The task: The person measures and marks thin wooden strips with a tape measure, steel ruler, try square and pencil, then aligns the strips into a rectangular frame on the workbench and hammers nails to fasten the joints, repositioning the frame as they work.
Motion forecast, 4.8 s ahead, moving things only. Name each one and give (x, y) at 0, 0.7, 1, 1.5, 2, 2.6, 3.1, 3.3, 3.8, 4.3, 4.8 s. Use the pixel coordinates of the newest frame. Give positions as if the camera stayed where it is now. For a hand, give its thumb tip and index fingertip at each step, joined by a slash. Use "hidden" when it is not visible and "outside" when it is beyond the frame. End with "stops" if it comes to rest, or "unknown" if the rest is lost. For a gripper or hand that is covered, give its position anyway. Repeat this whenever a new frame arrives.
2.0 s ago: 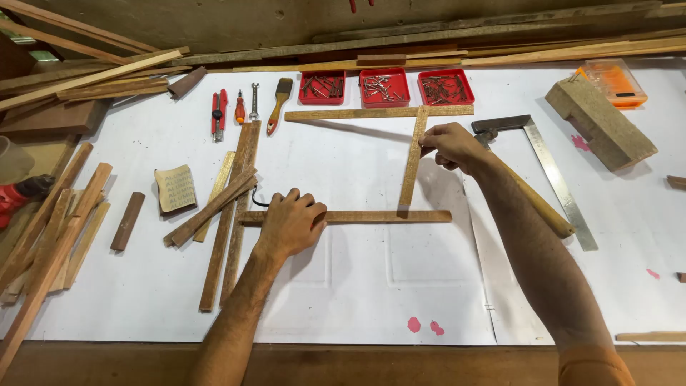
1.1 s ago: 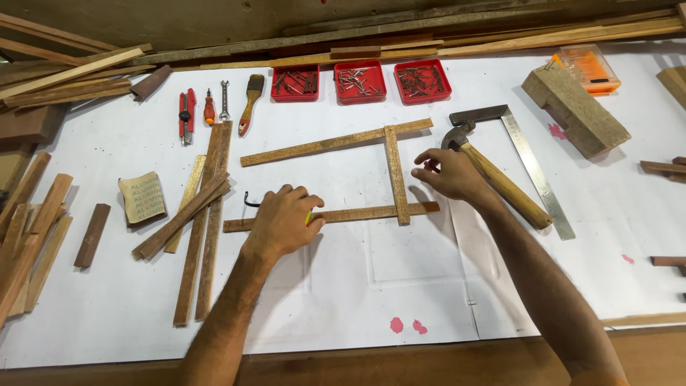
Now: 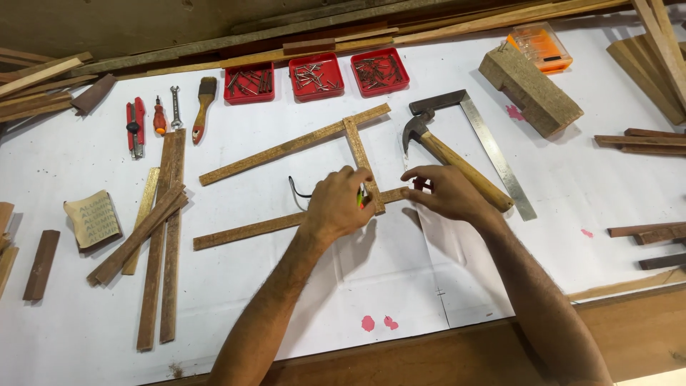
long thin wooden strip: (302, 219) (311, 243) (312, 240) (309, 244) (311, 233) (310, 238) (309, 243) (310, 246) (309, 249) (302, 234) (295, 233)
T-shaped joined wooden strips: (341, 137) (326, 122) (320, 123) stops
black and neon yellow tape measure: (353, 195) (342, 181) (354, 193) (373, 212) (335, 211) (343, 209) (339, 215) (339, 216) (338, 218) (300, 232) (293, 227)
red pencil: (424, 184) (420, 196) (421, 187) (409, 202) (416, 192) (422, 182) (416, 187) (416, 187) hidden hidden hidden
left hand: (377, 205)/(369, 181) (361, 191)/(359, 180) (378, 201)/(364, 180) (394, 227)/(385, 202) (358, 210)/(351, 213) (358, 214)/(348, 217) (357, 217)/(347, 220) (356, 216)/(346, 221) (354, 220)/(346, 226) (324, 229)/(309, 239) (309, 230)/(296, 234)
right hand: (405, 195)/(405, 181) (407, 211)/(401, 199) (402, 199)/(400, 183) (391, 214)/(394, 216) (413, 180)/(413, 188) (405, 191)/(411, 188) (399, 203)/(398, 182) (403, 199)/(399, 184) (402, 196)/(396, 188) (401, 201)/(397, 193) (396, 209)/(394, 200)

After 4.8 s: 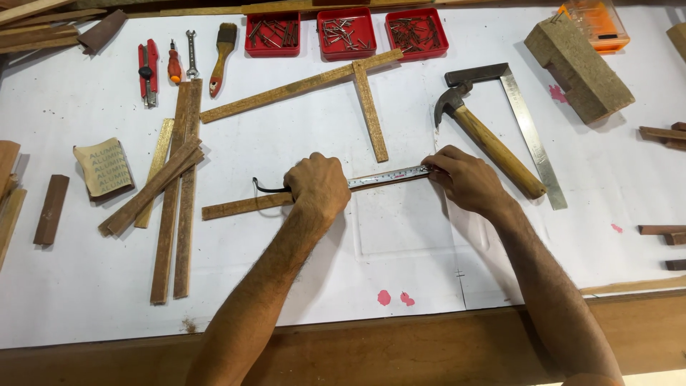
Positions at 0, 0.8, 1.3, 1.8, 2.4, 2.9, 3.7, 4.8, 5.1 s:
long thin wooden strip: (319, 192) (307, 190) (308, 190) (308, 193) (308, 194) (303, 201) stops
black and neon yellow tape measure: (318, 186) (320, 189) (319, 189) (320, 193) (320, 194) (303, 178) (281, 182) (116, 252) (101, 273)
red pencil: hidden (391, 152) (393, 157) (393, 160) (392, 161) (419, 154) (315, 166) (151, 213) (216, 188)
left hand: (335, 190)/(321, 193) (331, 189)/(318, 190) (333, 187)/(321, 188) (337, 189)/(322, 188) (336, 193)/(321, 192) (326, 181)/(323, 183) (294, 187)/(287, 184) (106, 234)/(77, 229) (180, 216)/(169, 210)
right hand: (429, 176)/(426, 167) (373, 157)/(376, 163) (373, 163)/(380, 166) (375, 166)/(382, 170) (375, 166)/(382, 171) (394, 152)/(392, 148) (292, 179)/(291, 171) (151, 214)/(142, 206) (202, 191)/(201, 184)

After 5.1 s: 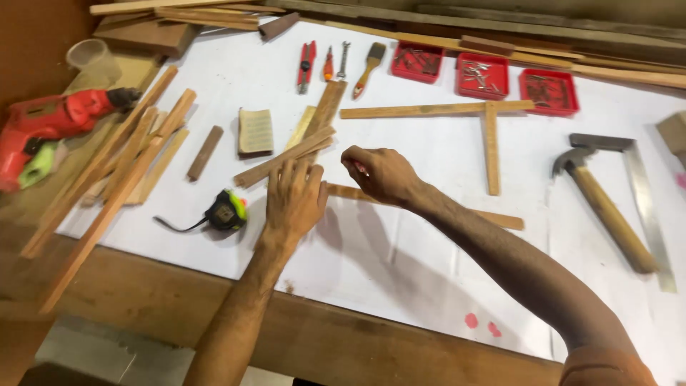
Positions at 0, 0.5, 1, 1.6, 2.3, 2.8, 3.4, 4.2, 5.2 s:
long thin wooden strip: (411, 204) (411, 204) (411, 204) (411, 204) (420, 216) (367, 181) (334, 228) (332, 229) (333, 222)
red pencil: (359, 167) (566, 189) (683, 194) outside (631, 152) (536, 129) (422, 168) (413, 179) (395, 131)
steel try square: (639, 193) (639, 193) (669, 179) outside (588, 153) (501, 127) (401, 174) (385, 199) (387, 197)
claw hammer with wooden handle: (602, 208) (602, 208) (622, 216) (623, 219) (604, 212) (592, 207) stops
left hand: (322, 182)/(316, 174) (515, 202)/(513, 191) (647, 198)/(651, 183) (637, 186)/(632, 170) (434, 231)/(427, 220) (388, 178)/(377, 172) (362, 208)/(332, 197) (357, 195)/(345, 177) (344, 180)/(338, 166)
right hand: (348, 166)/(348, 161) (566, 187)/(569, 179) (668, 193)/outside outside (590, 165)/(621, 148) (501, 139)/(529, 120) (403, 181)/(415, 166) (391, 179)/(385, 170) (373, 145)/(378, 139)

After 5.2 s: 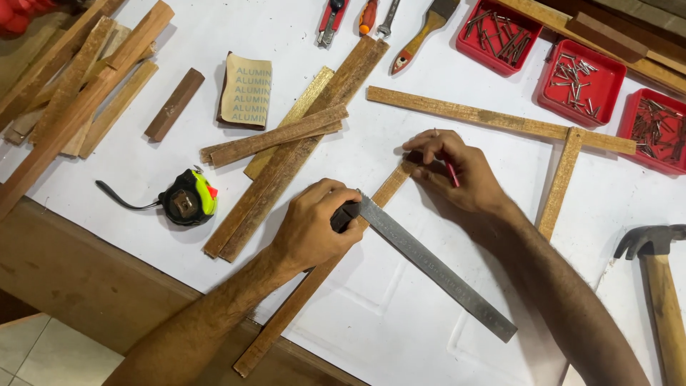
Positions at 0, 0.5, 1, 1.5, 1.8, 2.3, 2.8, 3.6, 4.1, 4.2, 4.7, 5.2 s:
long thin wooden strip: (332, 259) (328, 254) (331, 247) (325, 258) (325, 259) (327, 263) (322, 266) (324, 271) (327, 265) stops
red pencil: (448, 165) (456, 152) (454, 152) (433, 190) (429, 195) (431, 196) (431, 186) (398, 201) (402, 198) (401, 198) (409, 204) (400, 199)
left hand: (358, 220)/(355, 198) (360, 211)/(355, 193) (363, 205)/(355, 188) (365, 213)/(358, 195) (365, 213)/(360, 195) (365, 213)/(360, 197) (368, 227)/(361, 202) (365, 233)/(359, 215) (369, 229)/(362, 210) stops
right hand: (411, 174)/(421, 169) (423, 161)/(435, 151) (422, 162)/(432, 153) (405, 185)/(399, 167) (396, 197)/(396, 179) (396, 197)/(396, 180) (412, 190)/(401, 170) (394, 202)/(393, 198) (400, 196)/(400, 194) (399, 197)/(398, 193) (402, 201)/(403, 196) (399, 198)/(398, 192)

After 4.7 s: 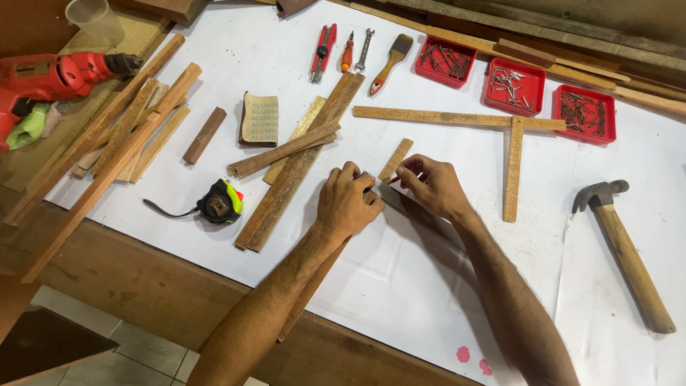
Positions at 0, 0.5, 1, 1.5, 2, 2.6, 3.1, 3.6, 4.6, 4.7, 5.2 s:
long thin wooden strip: (346, 236) (347, 235) (346, 234) (347, 234) (349, 234) (352, 232) (393, 218) (508, 238) (517, 249) (514, 251) (509, 258)
red pencil: (405, 175) (398, 171) (397, 168) (409, 176) (404, 174) (473, 149) (605, 172) outside outside outside outside
steel try square: (411, 210) (410, 209) (411, 207) (413, 208) (409, 205) (456, 172) (575, 189) outside outside outside outside
left hand: (379, 200)/(370, 184) (379, 199)/(370, 184) (380, 198)/(370, 183) (379, 199)/(371, 183) (385, 201)/(374, 182) (387, 216)/(361, 169) (439, 229)/(435, 214) (592, 266)/(592, 254) (610, 279)/(616, 263) (609, 281)/(614, 265) (618, 293)/(619, 274)
right hand: (400, 171)/(400, 172) (397, 168)/(395, 167) (397, 165)/(396, 164) (406, 170)/(405, 171) (393, 217)/(401, 191) (452, 180)/(467, 168) (568, 204)/(596, 195) outside outside outside outside

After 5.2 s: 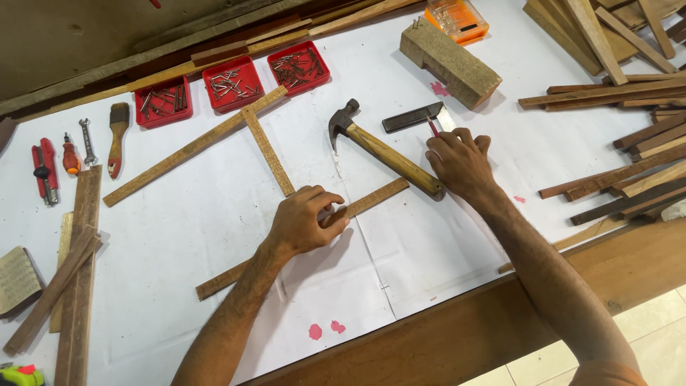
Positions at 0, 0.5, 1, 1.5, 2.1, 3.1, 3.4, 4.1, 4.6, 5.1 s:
long thin wooden strip: (305, 237) (299, 242) (299, 242) (299, 242) (299, 242) (284, 241) (237, 241) (210, 217) (196, 218) (198, 223)
claw hammer with wooden handle: (384, 152) (384, 152) (388, 158) (364, 162) stops
thick notched wooden block: (450, 63) (450, 63) (451, 59) (423, 54) (303, 175) (239, 207) (226, 220) (224, 220) (231, 226) (231, 226)
left hand: (345, 222)/(339, 206) (398, 164)/(394, 156) (399, 145)/(395, 141) (307, 162)/(306, 156) (271, 217)/(240, 168) (226, 245)/(199, 207) (230, 263)/(206, 213) (232, 221)/(221, 203) (216, 217)/(209, 202) (233, 218)/(223, 204)
right hand: (430, 157)/(430, 148) (446, 122)/(450, 102) (451, 91)/(471, 56) (433, 93)/(459, 48) (335, 200)/(326, 155) (328, 231)/(331, 219) (287, 237)/(286, 223) (276, 158)/(281, 153) (265, 166)/(279, 172) (269, 187)/(277, 183)

